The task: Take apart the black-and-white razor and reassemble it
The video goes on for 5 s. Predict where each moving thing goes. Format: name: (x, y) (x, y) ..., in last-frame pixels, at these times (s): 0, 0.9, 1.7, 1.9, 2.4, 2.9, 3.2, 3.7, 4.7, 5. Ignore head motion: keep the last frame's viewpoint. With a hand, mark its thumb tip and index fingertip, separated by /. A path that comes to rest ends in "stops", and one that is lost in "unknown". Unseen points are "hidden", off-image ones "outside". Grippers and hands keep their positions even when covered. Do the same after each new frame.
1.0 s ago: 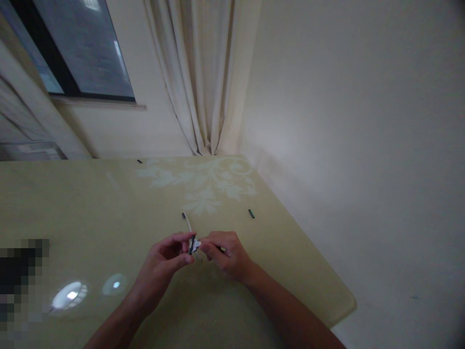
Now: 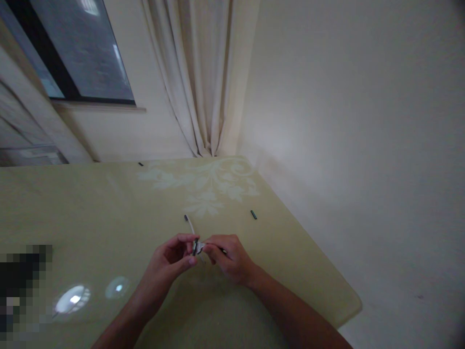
black-and-white razor handle: (214, 249) (212, 254) (212, 247) (214, 244) (217, 239) (262, 207) (256, 218) stops
razor blade cartridge: (195, 247) (195, 248) (192, 247) (194, 244) (198, 238) (252, 202) (246, 205) stops
razor blade cartridge: (254, 215) (254, 215) (254, 215) (254, 215) (254, 215) (254, 215) (251, 214) (249, 213) (201, 245) (204, 247)
white toothbrush with dark bristles: (193, 230) (193, 230) (193, 230) (193, 230) (193, 230) (191, 239) (229, 230) (272, 203) (223, 230) (222, 232)
left hand: (198, 257)/(196, 240) (197, 260)/(197, 240) (198, 255)/(196, 239) (196, 252)/(195, 235) (199, 247)/(197, 230) (191, 255)/(203, 254) (225, 253)/(237, 250) (251, 217)/(246, 208) (203, 252)/(197, 239) (207, 254)/(203, 239)
right hand: (203, 247)/(207, 262) (206, 246)/(204, 264) (201, 251)/(204, 262) (203, 247)/(200, 254) (206, 243)/(204, 235) (258, 206)/(258, 210) (242, 202)/(235, 216) (263, 202)/(264, 206) (204, 243)/(205, 246) (207, 245)/(210, 246)

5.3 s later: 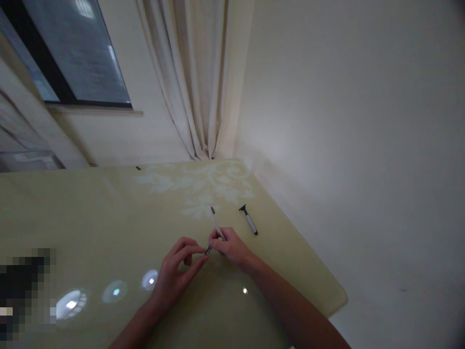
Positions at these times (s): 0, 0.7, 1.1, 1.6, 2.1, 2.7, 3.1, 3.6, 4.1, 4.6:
razor blade cartridge: (208, 250) (193, 239) (189, 235) stops
white toothbrush with dark bristles: (220, 231) (219, 227) (209, 229) (207, 231) (206, 238) (207, 233) (210, 233) (207, 235) (213, 227) (206, 233)
left hand: (204, 257)/(204, 251) (193, 244)/(194, 231) (190, 241)/(189, 228) (189, 241)/(188, 229) (188, 241)/(188, 229) (188, 241)/(188, 229) (188, 241)/(187, 228) (189, 241)/(189, 229) stops
right hand: (208, 243)/(211, 245) (212, 230)/(211, 235) (212, 232)/(206, 225) (209, 234)/(204, 228) (209, 236)/(203, 231) (210, 236)/(204, 231) (209, 235)/(205, 231) (209, 235)/(204, 231) (215, 230)/(210, 223) (207, 234)/(203, 228)

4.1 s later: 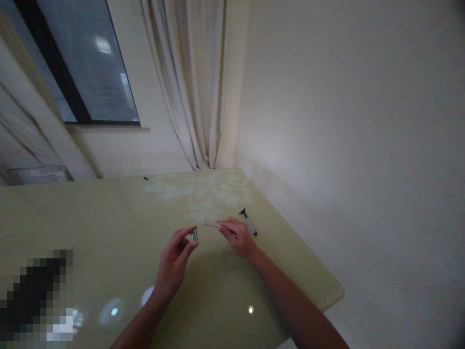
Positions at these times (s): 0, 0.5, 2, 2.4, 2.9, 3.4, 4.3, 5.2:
razor blade cartridge: (195, 235) (196, 239) (197, 243) (205, 243) (236, 226) stops
white toothbrush with dark bristles: (216, 227) (214, 242) (226, 240) (239, 221) (265, 221) (265, 225) (263, 224) (267, 224)
left hand: (197, 240)/(196, 229) (197, 238)/(194, 227) (196, 238)/(196, 229) (203, 240)/(203, 231) (237, 224)/(233, 219) (235, 229)/(231, 221) stops
right hand: (218, 229)/(213, 225) (210, 234)/(207, 230) (221, 227)/(221, 229) (232, 216)/(230, 207) (259, 217)/(255, 213) (258, 218)/(255, 217) (258, 220)/(254, 215) (248, 219)/(249, 220)

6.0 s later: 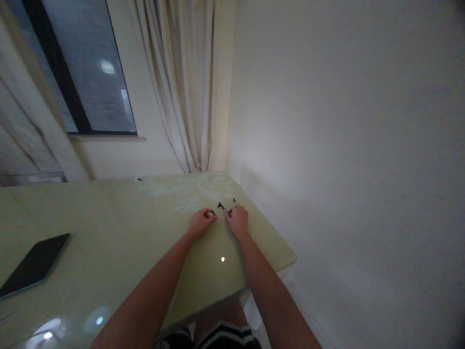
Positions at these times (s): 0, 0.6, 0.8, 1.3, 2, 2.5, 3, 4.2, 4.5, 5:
black-and-white razor handle: (225, 211) (189, 212) (176, 219) (174, 222) (172, 222) (187, 223) (184, 224) (201, 216) (219, 210) (208, 212)
razor blade cartridge: (219, 205) (186, 203) (173, 212) (172, 211) (171, 214) (185, 205) (170, 217) (177, 218) (186, 217) (201, 215)
razor blade cartridge: (214, 214) (153, 223) (150, 227) stops
white toothbrush with dark bristles: (237, 205) (237, 205) (237, 205) (237, 209) (187, 221) (186, 217) stops
left hand: (216, 217)/(214, 213) (155, 227)/(154, 222) (153, 228)/(153, 224) (155, 225)/(154, 221) (175, 226)/(169, 238) (184, 236)/(177, 244) (166, 220)/(172, 213) (181, 222)/(181, 214) (210, 215)/(214, 213) (161, 228)/(153, 218)
right hand: (228, 212)/(229, 213) (190, 215)/(191, 219) (175, 221)/(177, 224) (237, 210)/(241, 206) (190, 221)/(190, 219) (186, 212)/(184, 222) (178, 225)/(181, 232) (203, 203)/(197, 214) (218, 203)/(213, 210) (203, 207)/(200, 215)

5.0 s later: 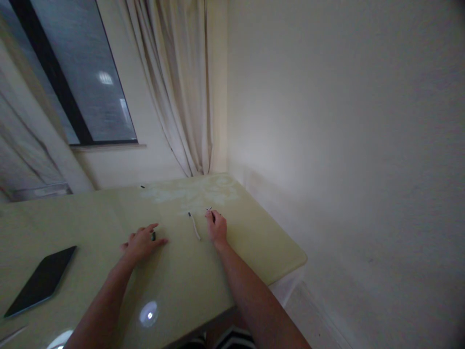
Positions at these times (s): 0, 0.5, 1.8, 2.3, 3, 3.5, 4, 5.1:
black-and-white razor handle: (213, 215) (207, 219) (198, 226) (196, 229) (193, 227) (193, 228) stops
razor blade cartridge: (207, 219) (220, 217) stops
razor blade cartridge: (153, 236) (168, 228) (184, 230) (183, 232) (181, 225) stops
left hand: (167, 235)/(158, 225) (171, 230)/(169, 224) (188, 228)/(191, 235) (183, 229)/(188, 231) (180, 230)/(184, 220) stops
right hand: (207, 211)/(205, 219) (200, 218)/(201, 226) (187, 232)/(190, 230) (186, 233)/(189, 228) (189, 226)/(190, 228) (189, 225)/(191, 228) (187, 227)/(190, 235) (187, 226)/(184, 232)

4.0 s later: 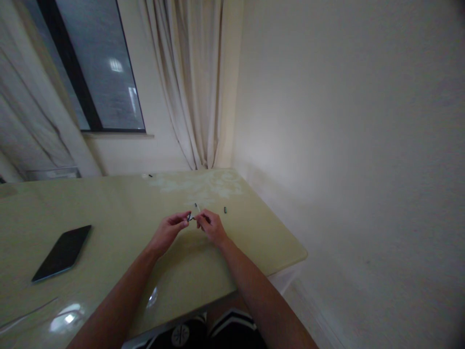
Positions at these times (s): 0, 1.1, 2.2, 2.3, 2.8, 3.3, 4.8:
black-and-white razor handle: (201, 219) (203, 220) (203, 217) (202, 216) (206, 220) (235, 198) (239, 206)
razor blade cartridge: (225, 209) (225, 209) (225, 209) (225, 209) (225, 209) (225, 209) (205, 218)
razor blade cartridge: (189, 216) (189, 215) (192, 214) (192, 213) (195, 219) (228, 194) (234, 198)
white toothbrush with dark bristles: (199, 211) (199, 211) (199, 211) (199, 211) (199, 211) (199, 211) (223, 218)
left hand: (190, 222)/(190, 214) (192, 219)/(191, 212) (193, 218)/(192, 212) (192, 219)/(191, 211) (196, 223)/(195, 216) (200, 219)/(198, 227) (209, 222)/(203, 216)
right hand: (196, 216)/(197, 224) (196, 215)/(192, 220) (195, 215)/(192, 218) (194, 215)/(192, 218) (199, 220)/(197, 224) (231, 199)/(230, 202) (206, 216)/(209, 223)

